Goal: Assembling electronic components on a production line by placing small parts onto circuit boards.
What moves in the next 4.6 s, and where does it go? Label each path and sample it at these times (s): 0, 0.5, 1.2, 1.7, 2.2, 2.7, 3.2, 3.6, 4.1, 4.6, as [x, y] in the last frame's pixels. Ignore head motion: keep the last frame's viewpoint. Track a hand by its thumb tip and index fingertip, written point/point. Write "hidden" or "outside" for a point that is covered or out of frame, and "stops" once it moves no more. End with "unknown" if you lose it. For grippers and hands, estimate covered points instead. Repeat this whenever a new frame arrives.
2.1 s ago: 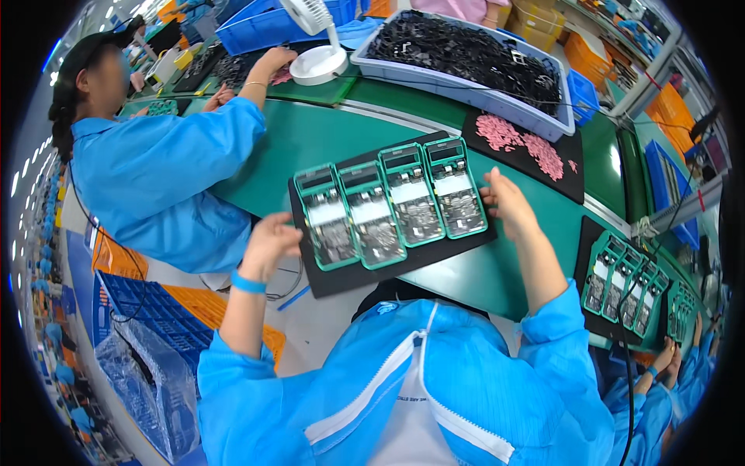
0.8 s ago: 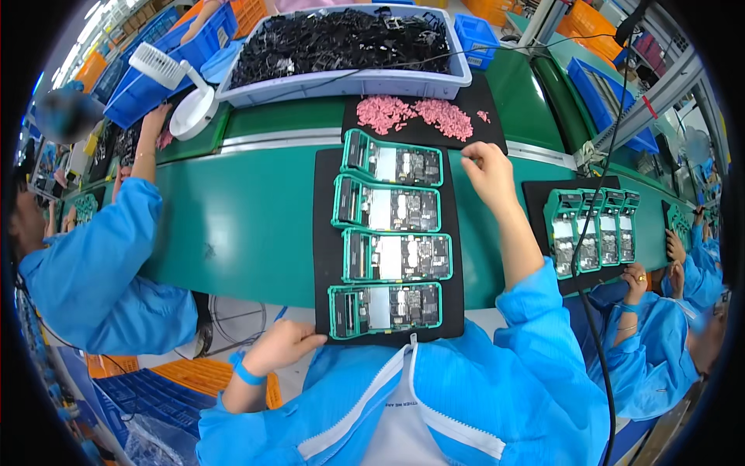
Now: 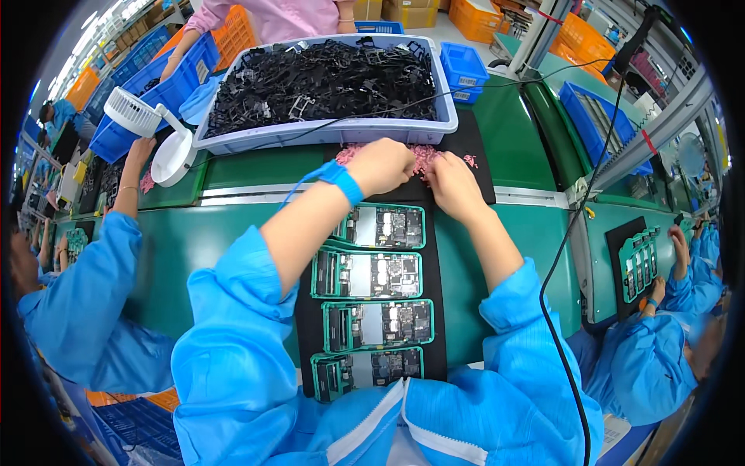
black tray with four green phone housings: [370, 297] [370, 297] [370, 297] [370, 297] [370, 297] [370, 297] [372, 299] [372, 299] [377, 295] [426, 290]
left hand: [403, 177]/[404, 174] [413, 172]/[412, 170] [401, 186]/[398, 182] [394, 204]/[393, 205] [391, 214]/[392, 213] [387, 211]/[394, 205] [326, 185]/[319, 176] [301, 212]/[296, 203] [310, 216]/[306, 206] [267, 228]/[268, 222]
right hand: [434, 176]/[436, 173] [441, 226]/[444, 225] [433, 232]/[435, 231] [436, 230]/[436, 230] [428, 245]/[431, 244] [436, 248]/[439, 246] [459, 226]/[457, 227] [439, 205]/[439, 209] [444, 203]/[442, 205] [540, 276]/[535, 273]

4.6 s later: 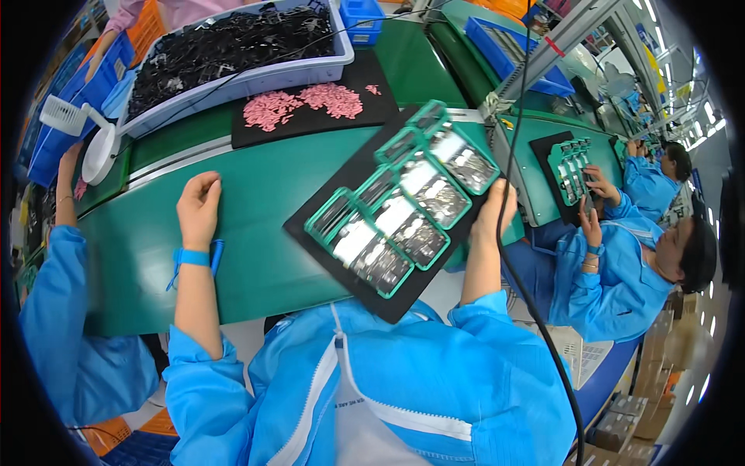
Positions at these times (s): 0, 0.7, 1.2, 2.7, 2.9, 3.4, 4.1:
black tray with four green phone housings: [398, 210] [484, 182] stops
left hand: [221, 182]/[221, 175] [219, 178]/[219, 172] [285, 155]/[289, 149] [260, 153]/[267, 158] [264, 151]/[270, 156] [275, 148]/[273, 145] [324, 116]/[322, 118]
right hand: [501, 181]/[495, 179] [548, 212]/[550, 214] [297, 144]/[300, 142] [276, 156]/[281, 154] [278, 155]/[283, 152] [354, 115]/[356, 115] [378, 108]/[379, 110]

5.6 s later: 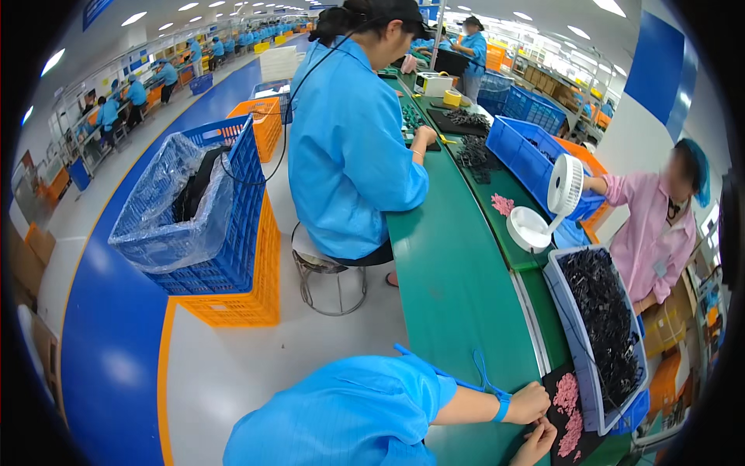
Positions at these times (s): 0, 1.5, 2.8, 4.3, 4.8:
left hand: [539, 413]/[534, 415] [531, 434]/[536, 432] [531, 418]/[529, 415] [534, 447]/[538, 445] [537, 443]/[538, 440]
right hand: [540, 426]/[542, 421] [535, 429]/[538, 429] [535, 430]/[537, 432] [534, 445]/[538, 443] [537, 448]/[539, 449]

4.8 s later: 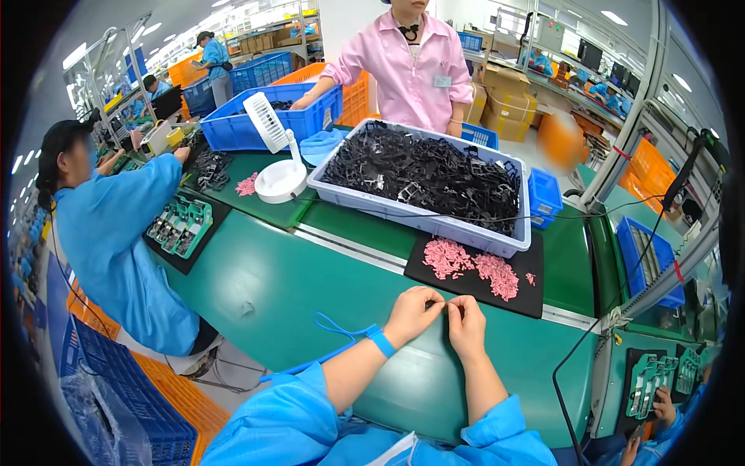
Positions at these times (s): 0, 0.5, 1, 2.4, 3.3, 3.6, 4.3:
left hand: [442, 305]/[440, 302] [439, 301]/[437, 299] [440, 299]/[437, 297] [450, 296]/[448, 297] [420, 307]/[418, 307] [364, 364]/[362, 362] [429, 433]/[429, 431]
right hand: [451, 306]/[453, 305] [449, 303]/[450, 301] [451, 300]/[452, 299] [465, 295]/[465, 297] [465, 290]/[463, 293] [461, 289]/[459, 293] [458, 299]/[458, 299]

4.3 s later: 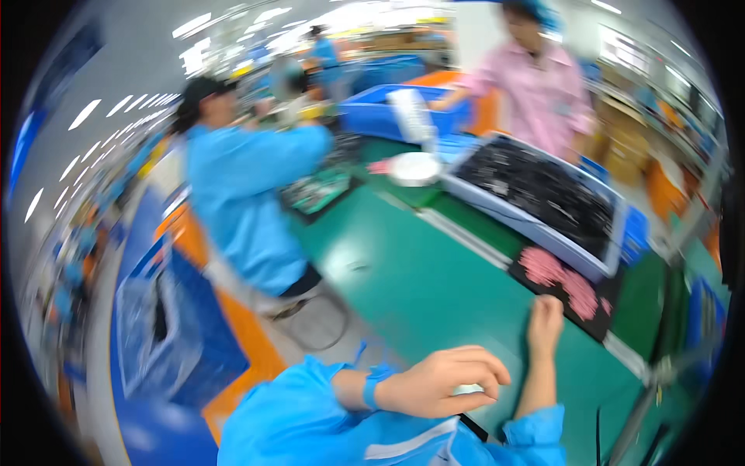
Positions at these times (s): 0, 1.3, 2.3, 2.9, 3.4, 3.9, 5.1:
black tray with four green phone housings: [318, 192] [318, 192] [318, 192] [318, 192] [318, 192] [371, 250] [415, 295]
left hand: [486, 395]/[488, 390] [519, 400]/[523, 400] [516, 410]/[520, 415] [517, 418]/[524, 423] [540, 403]/[545, 398] [357, 226]/[359, 221] [379, 253]/[382, 252]
right hand: [538, 301]/[538, 301] [513, 334]/[520, 330] [528, 328]/[538, 329] [537, 333]/[538, 330] [520, 330]/[523, 329] [515, 340]/[519, 335] [542, 341]/[543, 336]

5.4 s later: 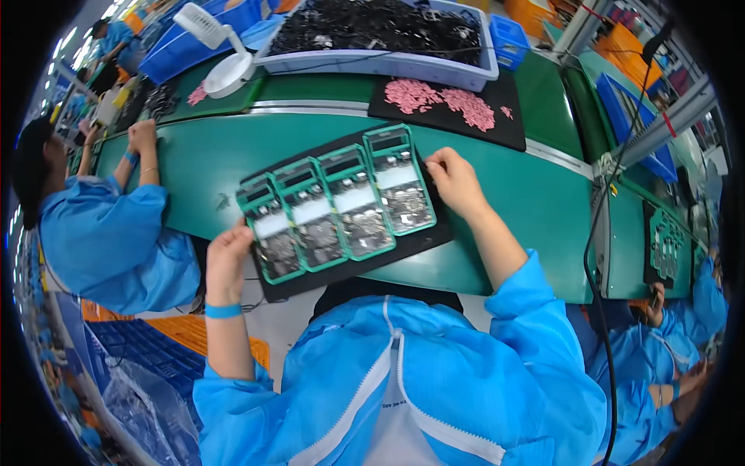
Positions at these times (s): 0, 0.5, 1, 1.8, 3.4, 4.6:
black tray with four green phone housings: [343, 216] [366, 221] [382, 211] [387, 223] stops
left hand: [244, 231]/[248, 233] [289, 304]/[297, 303] [323, 313]/[334, 313] [220, 228]/[217, 217] [426, 178]/[422, 174] [460, 189]/[468, 185]
right hand: [429, 161]/[431, 160] [438, 119]/[440, 124] [460, 129]/[463, 130] [436, 134]/[435, 131] [464, 159]/[460, 150] [525, 149]/[504, 163]

